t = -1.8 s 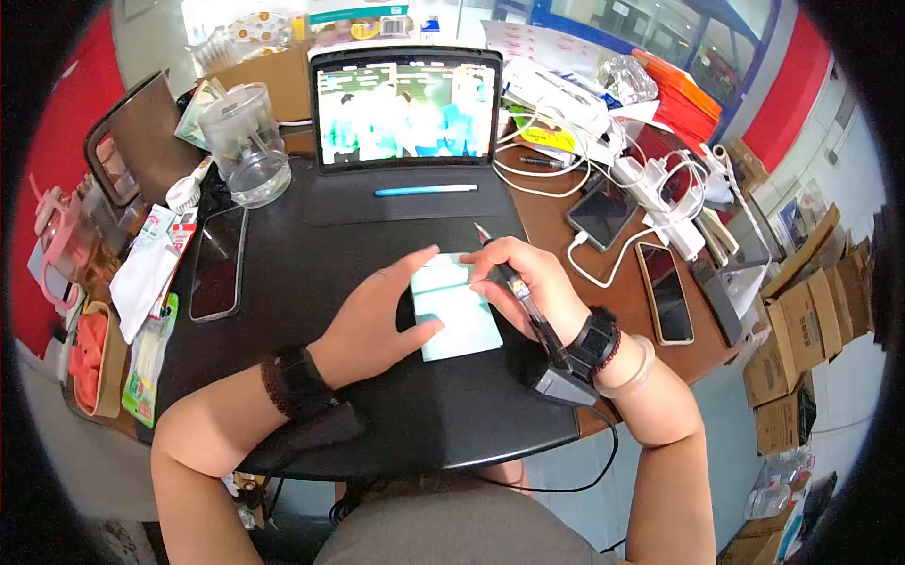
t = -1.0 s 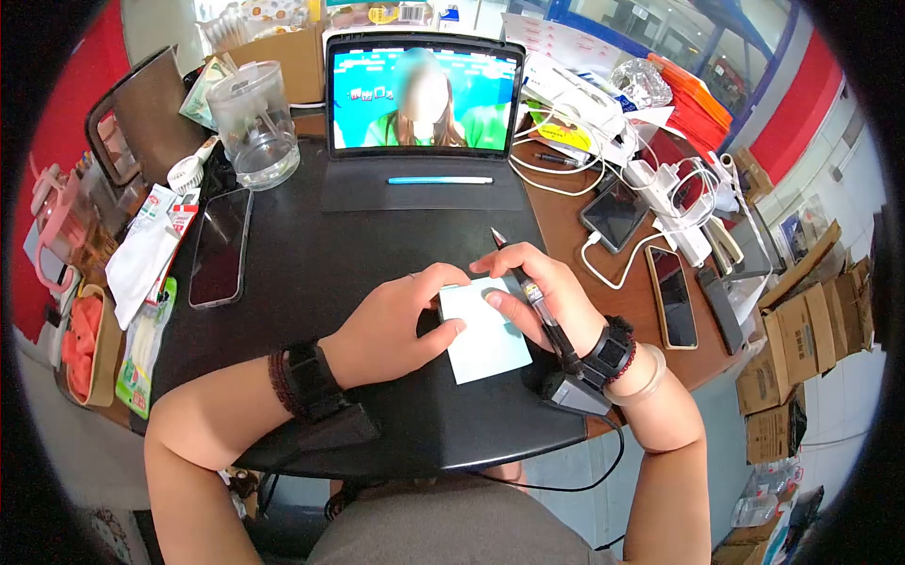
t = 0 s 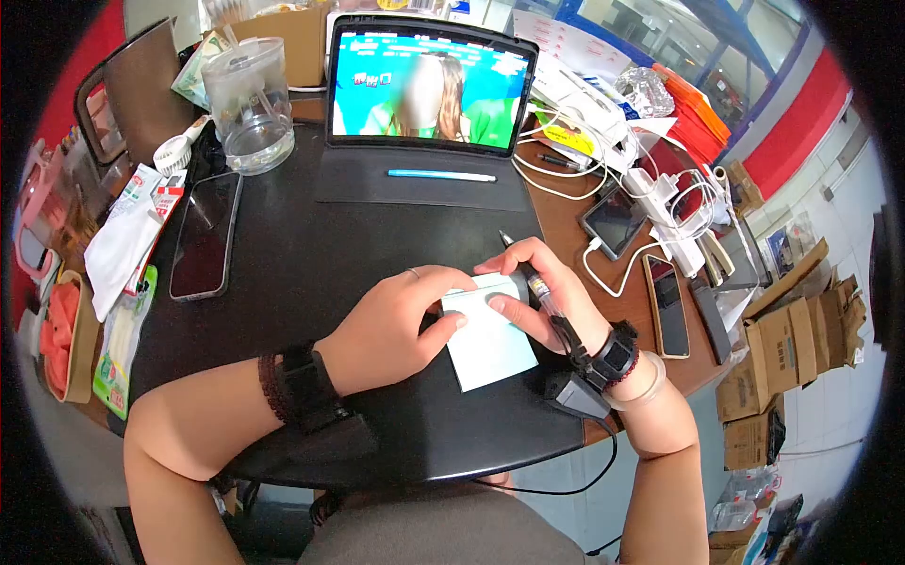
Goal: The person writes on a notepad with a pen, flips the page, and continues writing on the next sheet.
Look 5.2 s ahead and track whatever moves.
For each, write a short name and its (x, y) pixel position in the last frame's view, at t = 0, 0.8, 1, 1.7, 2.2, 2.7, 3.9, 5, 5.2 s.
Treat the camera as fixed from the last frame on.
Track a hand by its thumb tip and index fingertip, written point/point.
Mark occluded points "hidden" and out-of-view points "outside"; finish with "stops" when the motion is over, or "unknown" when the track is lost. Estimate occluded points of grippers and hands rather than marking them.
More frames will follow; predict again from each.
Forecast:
light green notepad: (489, 332) (481, 332) (478, 327) (481, 320) (471, 317) (477, 314) (467, 324) stops
black and clear pen: (544, 297) (536, 302) (534, 296) (566, 310) (539, 256) (547, 257) (540, 294) (524, 315) (527, 315)
left hand: (455, 322)/(465, 293) (441, 395)/(482, 364) (441, 391)/(480, 358) (449, 401)/(483, 360) (442, 404)/(478, 362) (443, 404)/(478, 367) (437, 401)/(477, 362) (436, 402)/(465, 365) (436, 400)/(466, 363)
right hand: (493, 300)/(509, 270) (488, 292)/(501, 277) (492, 288)/(497, 275) (490, 326)/(503, 333) (515, 227)/(502, 290) (535, 215)/(521, 280) (469, 304)/(513, 306) (465, 321)/(494, 322) (469, 319)/(493, 322)

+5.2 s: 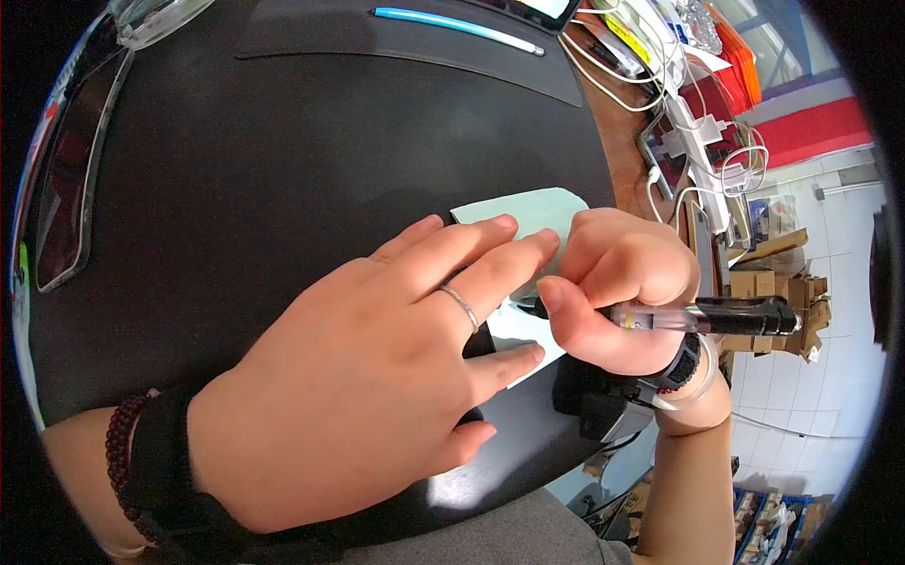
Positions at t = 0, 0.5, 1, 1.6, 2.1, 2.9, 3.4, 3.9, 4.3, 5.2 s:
black and clear pen: (656, 316) (666, 306) (662, 312) (672, 303) stops
left hand: (466, 431)/(518, 372) (459, 431)/(530, 365) (466, 430)/(530, 365) (462, 441)/(540, 372) (456, 441)/(527, 379) (460, 440)/(535, 377) unknown
right hand: (538, 299)/(586, 313) (549, 286)/(598, 304) (544, 293)/(594, 309) (561, 283)/(613, 301) (553, 296)/(574, 302) (548, 294)/(557, 295) (547, 290)/(590, 305) (548, 290)/(593, 305) (549, 289)/(597, 308) (555, 291)/(581, 298)

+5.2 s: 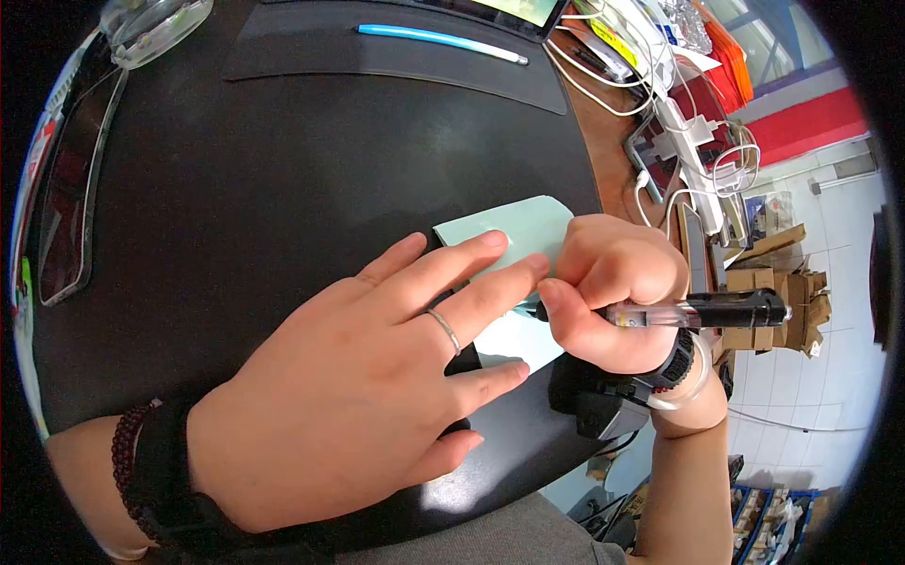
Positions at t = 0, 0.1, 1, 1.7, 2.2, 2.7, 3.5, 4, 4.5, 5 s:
black and clear pen: (649, 315) (649, 315) (645, 338) (646, 337) (650, 335) (651, 333) (653, 337) (654, 326) stops
right hand: (535, 301)/(561, 308) (538, 302)/(557, 307) (529, 333)/(563, 333) (536, 318)/(564, 325) (540, 317)/(576, 326) (538, 315)/(585, 326) (542, 325)/(598, 328) (554, 315)/(614, 323) (562, 314)/(598, 316) (563, 313)/(598, 311)

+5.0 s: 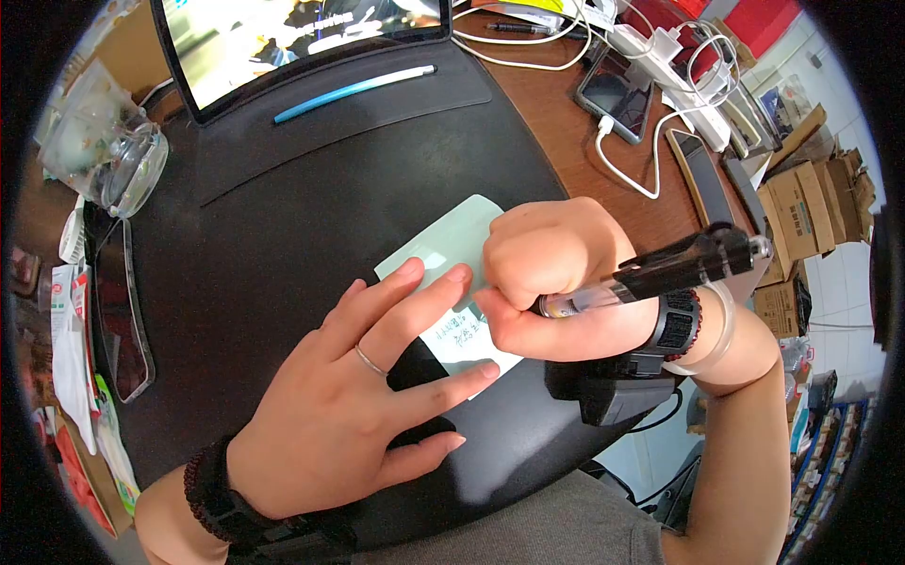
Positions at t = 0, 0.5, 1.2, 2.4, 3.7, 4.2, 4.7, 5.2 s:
black and clear pen: (605, 292) (606, 294) (610, 286) (612, 285) (622, 279) (633, 292) (609, 309) (603, 317)
right hand: (491, 314)/(529, 302) (489, 312)/(549, 305) (495, 308)/(537, 297) (493, 312)/(536, 296) (498, 299)/(539, 290) (498, 326)/(545, 302) (496, 339)/(541, 326) (495, 345)/(546, 328)

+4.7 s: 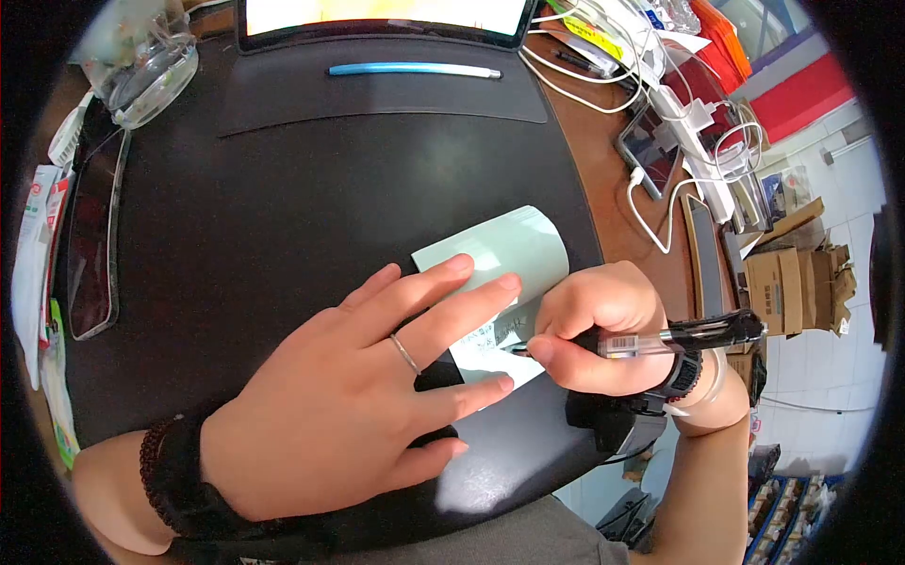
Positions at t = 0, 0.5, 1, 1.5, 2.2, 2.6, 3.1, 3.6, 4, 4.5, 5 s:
black and clear pen: (639, 343) (634, 349) (637, 348) (640, 348) (641, 345) (643, 341) (645, 340) (651, 333) (663, 345) (645, 334) (647, 335)
right hand: (529, 354)/(572, 348) (527, 359)/(576, 351) (528, 360)/(573, 355) (531, 358)/(576, 353) (536, 351)/(580, 347) (540, 346)/(582, 342) (539, 348)/(582, 346) (546, 342)/(586, 337) (553, 390)/(561, 354) (530, 337)/(577, 331) (531, 341)/(580, 335)

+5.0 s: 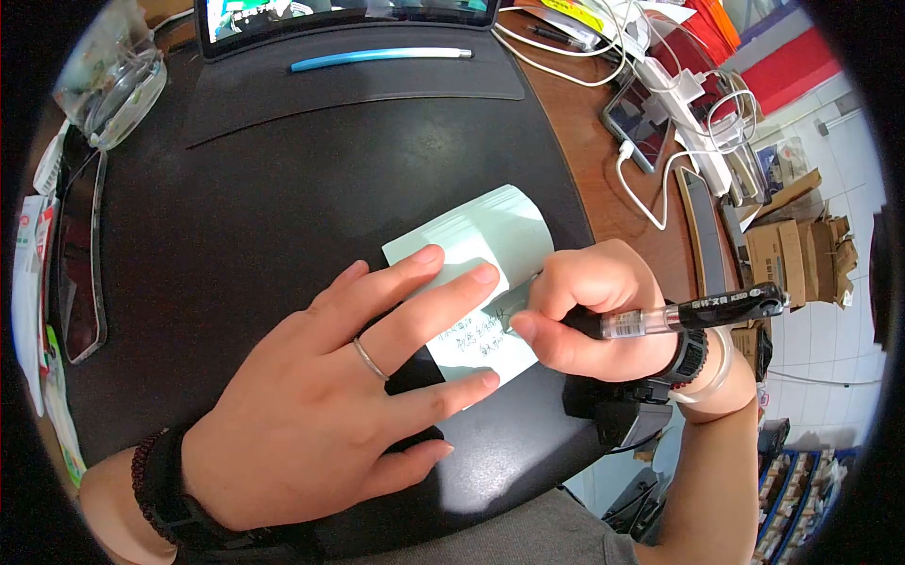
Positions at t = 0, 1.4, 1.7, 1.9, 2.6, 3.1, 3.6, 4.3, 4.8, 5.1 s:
light green notepad: (481, 301) (481, 301) (482, 301) (482, 302) (475, 290) (470, 281) (469, 282) (469, 282) hidden hidden
black and clear pen: (642, 322) (645, 315) (646, 318) (647, 313) (649, 312) (656, 320) (639, 311) (643, 306) (646, 303) (648, 299)
right hand: (513, 334)/(569, 324) (517, 319)/(575, 313) (517, 324)/(574, 318) (518, 322)/(575, 316) (525, 319)/(577, 317) (534, 342)/(573, 318) (533, 323)/(572, 314) (543, 322)/(579, 313) (547, 319)/(582, 309) (547, 312)/(581, 303)

